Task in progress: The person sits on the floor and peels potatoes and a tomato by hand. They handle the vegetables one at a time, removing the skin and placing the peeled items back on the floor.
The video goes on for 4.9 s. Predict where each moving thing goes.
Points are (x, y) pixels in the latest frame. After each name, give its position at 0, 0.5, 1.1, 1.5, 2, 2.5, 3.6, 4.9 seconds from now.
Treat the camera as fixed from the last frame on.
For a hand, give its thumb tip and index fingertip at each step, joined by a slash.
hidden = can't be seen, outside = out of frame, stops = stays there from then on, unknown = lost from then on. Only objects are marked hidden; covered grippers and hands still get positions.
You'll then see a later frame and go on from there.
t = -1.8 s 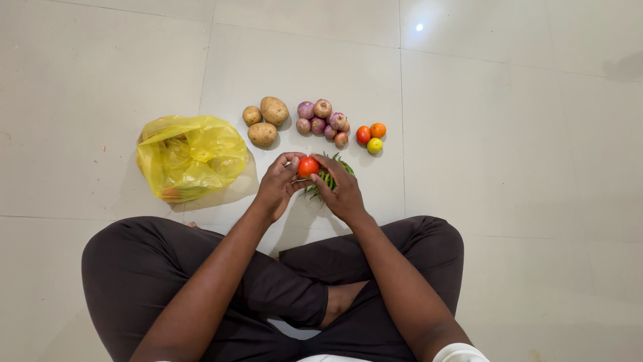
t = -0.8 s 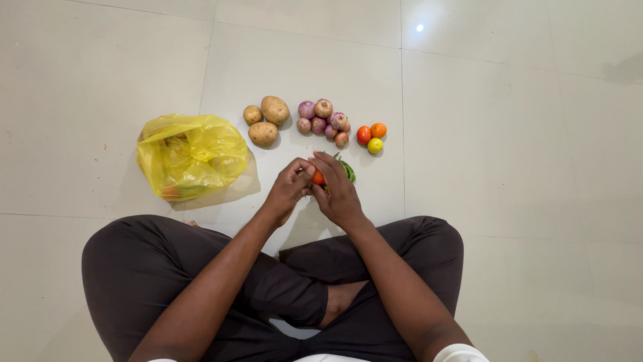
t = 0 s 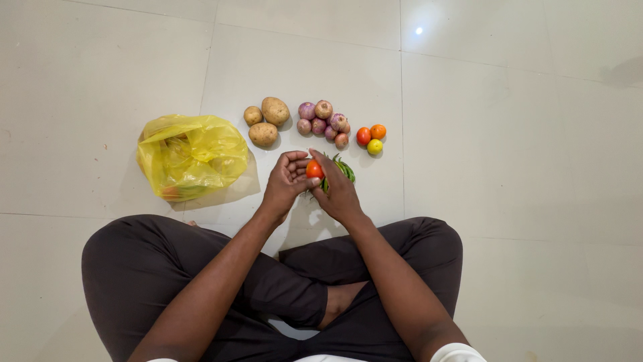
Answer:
left hand: (316, 180)/(307, 156) (315, 181)/(310, 156) (308, 164)/(307, 155) (317, 178)/(308, 166) (315, 177)/(310, 159) (314, 176)/(310, 160) (317, 176)/(310, 168) (312, 169)/(311, 167)
right hand: (311, 185)/(314, 152) (311, 189)/(313, 153) (307, 192)/(309, 165) (315, 185)/(311, 158) (312, 183)/(316, 152) (310, 187)/(311, 155) stops

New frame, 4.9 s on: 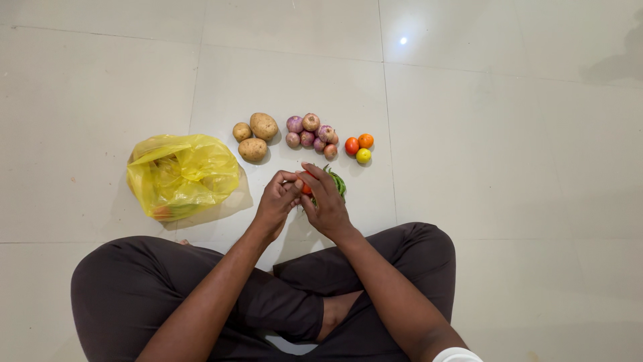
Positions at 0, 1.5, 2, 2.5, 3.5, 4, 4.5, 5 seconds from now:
red tomato: (306, 187) (299, 186) (305, 189) (303, 191) (307, 186) (308, 192) (294, 174) (299, 185)
left hand: (301, 181)/(301, 180) (304, 192)/(289, 168) (306, 195)/(296, 168) (299, 181)/(294, 167) (307, 194)/(300, 179) (311, 200)/(301, 176) (284, 170)/(288, 169) (294, 176)/(291, 168)

